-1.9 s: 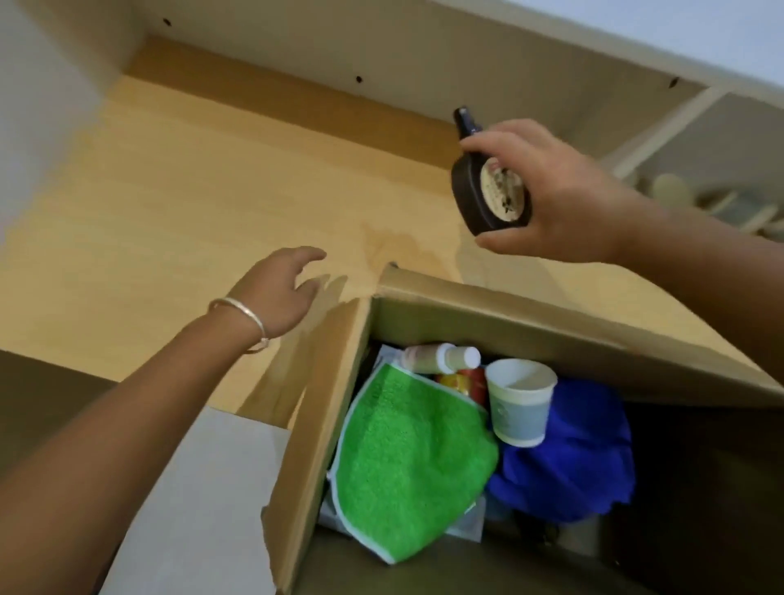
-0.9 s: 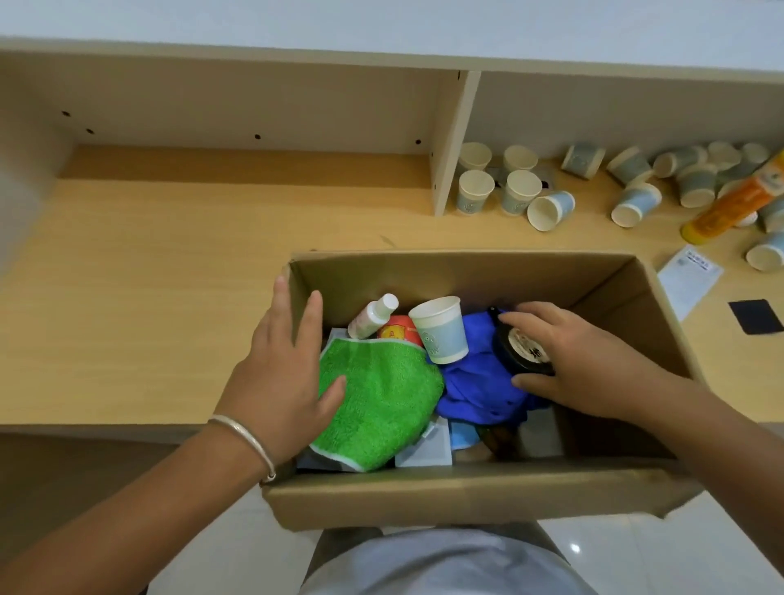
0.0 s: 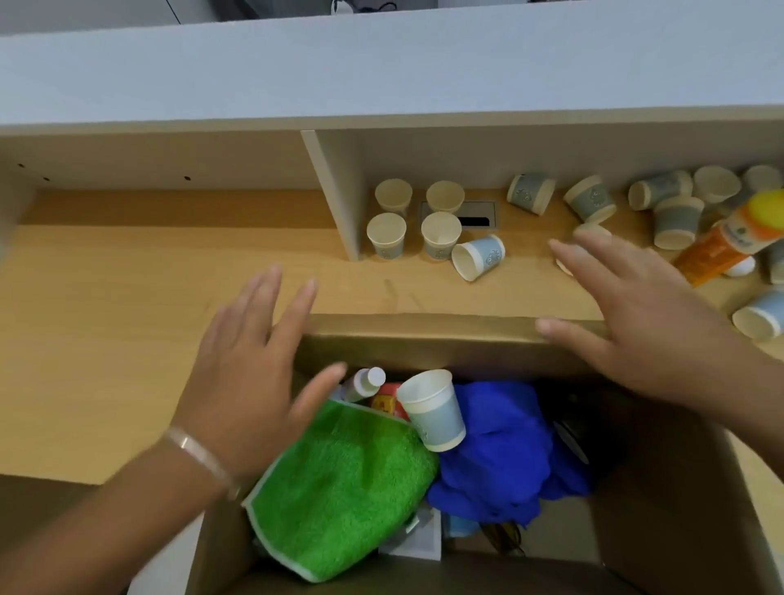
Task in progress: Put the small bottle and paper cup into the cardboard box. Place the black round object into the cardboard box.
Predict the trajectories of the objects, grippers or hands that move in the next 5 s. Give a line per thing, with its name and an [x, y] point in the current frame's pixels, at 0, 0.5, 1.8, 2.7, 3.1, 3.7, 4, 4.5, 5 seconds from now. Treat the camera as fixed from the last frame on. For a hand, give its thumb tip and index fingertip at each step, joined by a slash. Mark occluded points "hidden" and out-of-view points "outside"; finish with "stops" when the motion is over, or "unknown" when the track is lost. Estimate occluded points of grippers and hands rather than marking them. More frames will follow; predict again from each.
blue and white paper cup: [431, 410] [431, 410] [431, 410] [431, 410] [431, 410] [431, 410] [431, 410] [433, 411] [447, 441]
blue and white paper cup: [387, 234] [397, 230] [348, 240] [416, 375] [406, 381] [433, 439] [425, 443] [378, 377] [424, 411]
blue and white paper cup: [479, 256] [476, 257] [480, 238] [492, 419] [497, 441] [468, 466] [450, 465] [398, 395] [441, 426]
left hand: [343, 364]/[312, 280] [415, 244]/[405, 198] [361, 272]/[343, 212] [421, 415]/[399, 343] [414, 412]/[395, 350] [446, 495]/[431, 407] [435, 487]/[423, 397] [389, 413]/[361, 337] [433, 448]/[415, 372]
right hand: [540, 325]/[548, 236] [479, 278]/[472, 213] [466, 289]/[477, 183] [475, 465]/[482, 388] [484, 490]/[487, 413] [437, 516]/[434, 427] [420, 512]/[416, 424] [415, 449]/[434, 392] [419, 466]/[429, 397]

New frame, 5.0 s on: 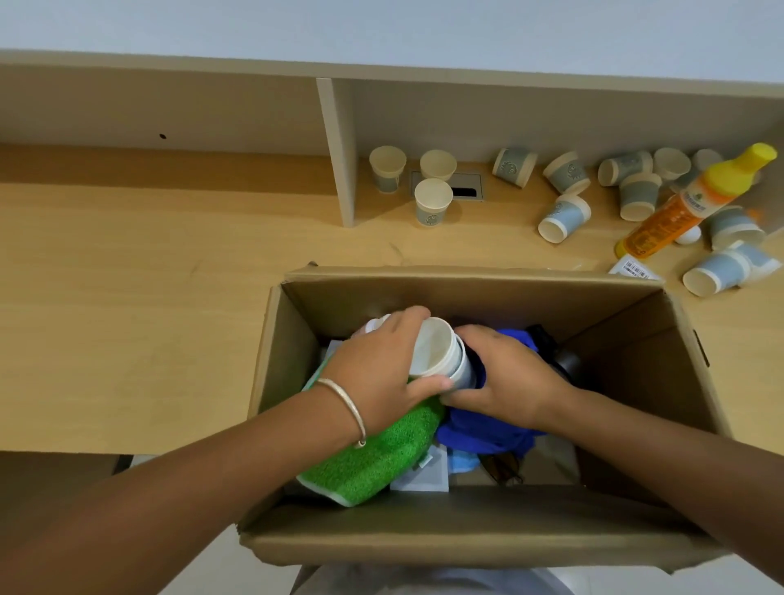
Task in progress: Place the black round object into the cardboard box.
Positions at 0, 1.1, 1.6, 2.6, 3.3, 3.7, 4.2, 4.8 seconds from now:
cardboard box: [484, 417] [482, 367] [466, 343] [457, 328] [434, 327] [432, 319] [423, 329] [467, 402]
blue and white paper cup: [439, 351] [436, 369] stops
blue and white paper cup: [432, 201] [432, 201] [423, 200] [439, 149] [410, 130] [378, 140] [383, 171] [420, 169]
blue and white paper cup: [437, 167] [437, 167] [437, 167] [437, 167] [413, 145] [380, 154] hidden hidden
blue and white paper cup: [387, 168] [387, 168] [387, 168] [387, 168] [387, 168] [387, 168] [382, 182] [408, 186]
left hand: [455, 377]/[433, 312] [412, 229]/[392, 202] [414, 233]/[397, 254] [411, 224]/[396, 237] [409, 207]/[395, 214] [408, 210]/[394, 218] [406, 226]/[390, 239] [408, 246]/[391, 245]
right hand: [438, 398]/[441, 340] [453, 220]/[447, 180] [426, 220]/[430, 202] [434, 162]/[449, 152] [400, 145]/[418, 133] [372, 153]/[390, 109] [371, 189]/[379, 136] [409, 193]/[413, 126]

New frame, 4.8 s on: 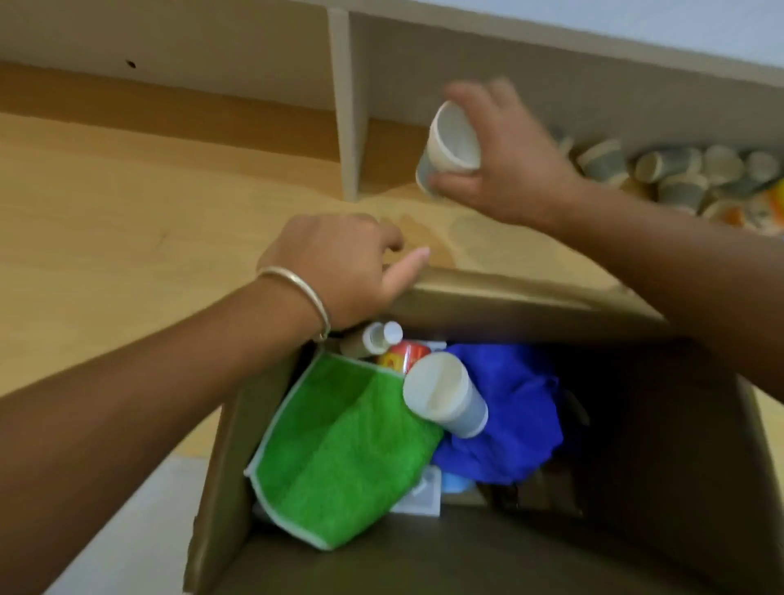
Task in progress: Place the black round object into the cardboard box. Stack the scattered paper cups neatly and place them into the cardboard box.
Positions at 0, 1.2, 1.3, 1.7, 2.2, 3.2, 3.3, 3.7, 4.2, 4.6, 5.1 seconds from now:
cardboard box: [478, 442] [407, 413] [404, 417] [452, 428] [365, 428] [389, 411] stops
blue and white paper cup: [450, 147] [518, 374] [518, 374] [518, 374] [518, 374] hidden hidden hidden hidden hidden hidden
blue and white paper cup: hidden [747, 295] [747, 295] [747, 295] [747, 295] [761, 294] [753, 295] [749, 300] [742, 338] [748, 348] [737, 336]
blue and white paper cup: hidden outside outside outside outside [782, 282] [779, 282] outside outside [750, 336] [717, 319]
left hand: [430, 253]/[405, 242] [473, 289]/[433, 264] [542, 314]/[494, 261] outside [618, 417]/[627, 342] outside/[770, 257] [778, 317]/[761, 261] [775, 322]/[760, 279] [778, 366]/[773, 318] [783, 360]/[777, 312] [752, 338]/[735, 290]
right hand: [434, 178]/[448, 90] [633, 472]/[662, 376] [705, 478]/[724, 381] outside outside outside [783, 313]/outside outside outside outside outside

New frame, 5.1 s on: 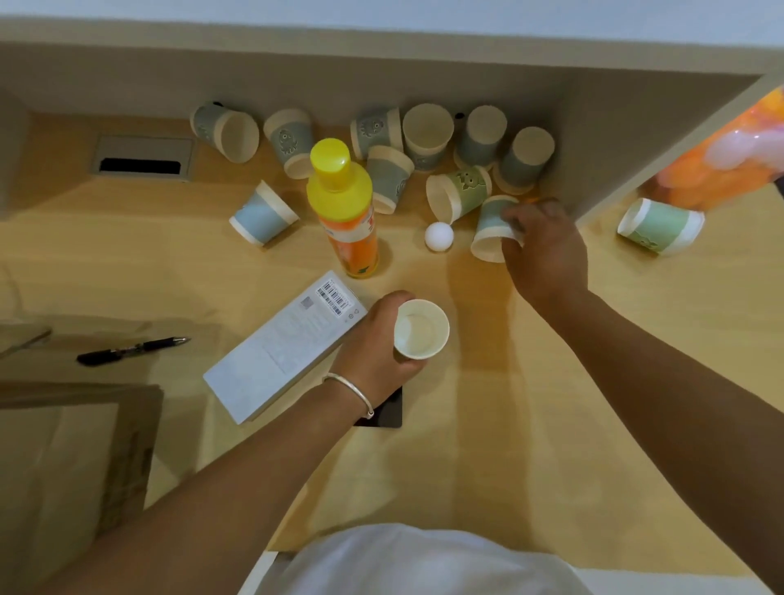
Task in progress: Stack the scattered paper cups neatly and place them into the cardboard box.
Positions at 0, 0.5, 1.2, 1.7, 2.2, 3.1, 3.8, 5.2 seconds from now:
blue and white paper cup: [401, 356] [410, 340] [410, 340] hidden hidden hidden hidden hidden
blue and white paper cup: [497, 228] [440, 304] [409, 318] [415, 333] [418, 336] [418, 336] hidden hidden
blue and white paper cup: [263, 213] [263, 213] [263, 213] [263, 213] [276, 206] [280, 310] [421, 336] hidden
green and white paper cup: [458, 193] [458, 193] [458, 193] [458, 193] [448, 195] [477, 235] [496, 290] [420, 344]
blue and white paper cup: [225, 131] [225, 131] [225, 131] [225, 131] [225, 131] [225, 131] [225, 131] [242, 138]
left hand: [428, 356]/[413, 297] [409, 379]/[390, 299] [316, 356]/[301, 304] [274, 263]/[260, 223] [289, 220]/[256, 147] [316, 338]/[255, 257] [438, 369]/[421, 296] [224, 167]/[235, 107]
right hand: [509, 239]/[508, 215] [475, 277]/[463, 285] [440, 303]/[435, 312] [423, 312]/[425, 306] [453, 219]/[441, 162] [445, 272]/[483, 193] [455, 337]/[509, 244] [383, 178]/[411, 157]

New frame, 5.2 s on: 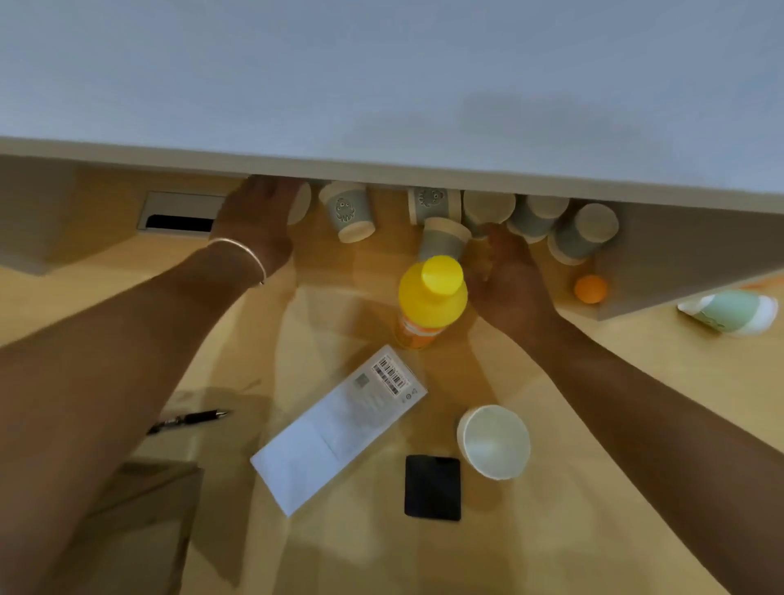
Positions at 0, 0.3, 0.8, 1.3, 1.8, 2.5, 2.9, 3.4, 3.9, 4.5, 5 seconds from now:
blue and white paper cup: [294, 201] [292, 207] [266, 232] [364, 486] [411, 529] hidden hidden hidden hidden hidden hidden
blue and white paper cup: [442, 239] [439, 241] [461, 252] [562, 371] [443, 522] [387, 534] stops
blue and white paper cup: [348, 211] [348, 211] [348, 211] [348, 211] [348, 211] [348, 211] [348, 211] [352, 207] [348, 245] [333, 346] [306, 391]
blue and white paper cup: [489, 209] [489, 209] [489, 209] [489, 209] [489, 209] [489, 209] [489, 209] [480, 204] [489, 210] [454, 434] [322, 375]
left hand: [279, 235]/[295, 176] [265, 225]/[291, 184] [245, 264]/[252, 205] [405, 544]/[364, 443] [440, 571]/[429, 477] [379, 592]/[366, 496] [321, 309]/[298, 257] [361, 217]/[326, 172] [355, 256]/[348, 230] [352, 371]/[324, 318] [341, 409]/[326, 353]
right hand: [456, 263]/[475, 233] [431, 256]/[457, 218] [438, 281]/[465, 251] [540, 427]/[594, 344] outside/[444, 508] outside/[392, 509] [523, 307]/[518, 294] [468, 229]/[493, 175] [463, 223]/[499, 191] [422, 458]/[464, 392] [314, 403]/[329, 324]

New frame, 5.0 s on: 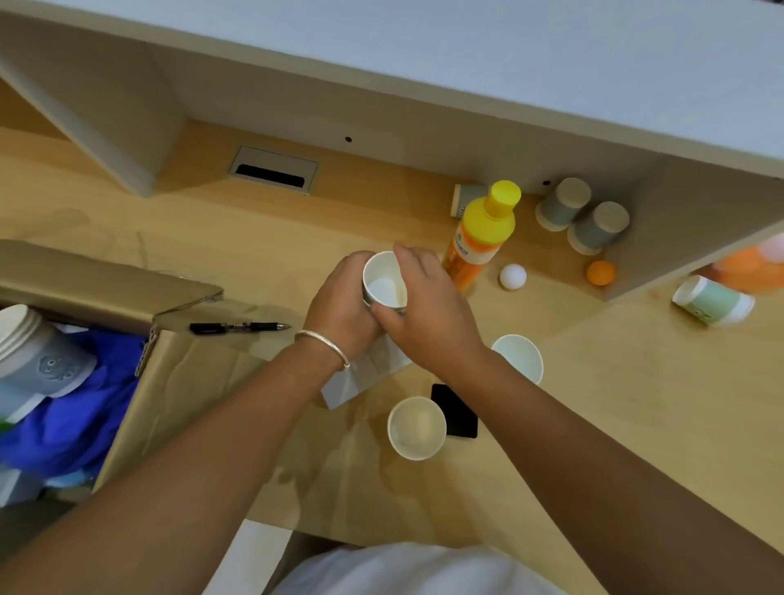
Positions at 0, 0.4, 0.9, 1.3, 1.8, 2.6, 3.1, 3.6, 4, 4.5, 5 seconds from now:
blue and white paper cup: [387, 280] [422, 321] [415, 332] [419, 329] [416, 330] [413, 328] [409, 330] [398, 345] hidden hidden hidden
blue and white paper cup: [564, 204] [564, 204] [560, 203] [596, 183] [599, 217] [541, 232] [556, 319] [413, 325] hidden hidden hidden
blue and white paper cup: [598, 227] [598, 227] [598, 227] [598, 227] [598, 227] [531, 246] [559, 288] [426, 306] [422, 323] [433, 334] [428, 332]
blue and white paper cup: [467, 200] [467, 200] [467, 200] [467, 200] [467, 200] [467, 200] [467, 200] [467, 200] [467, 200] [467, 200] [504, 199]
left hand: [401, 303]/[391, 266] [434, 350]/[419, 285] [428, 361]/[412, 302] [433, 356]/[419, 300] [427, 357]/[413, 301] [425, 358]/[409, 296] [422, 367]/[398, 289] [435, 355]/[417, 272] [434, 334]/[418, 285] [418, 329]/[415, 295] [446, 359]/[432, 307]
right hand: [378, 300]/[398, 243] [563, 301]/[568, 273] [549, 207]/[572, 189] [590, 175]/[612, 182] [596, 220]/[611, 213] [532, 234]/[552, 201] [589, 329]/[568, 306] [422, 344]/[432, 291] [447, 344]/[450, 298] [494, 225]/[500, 214] [489, 225]/[512, 190]

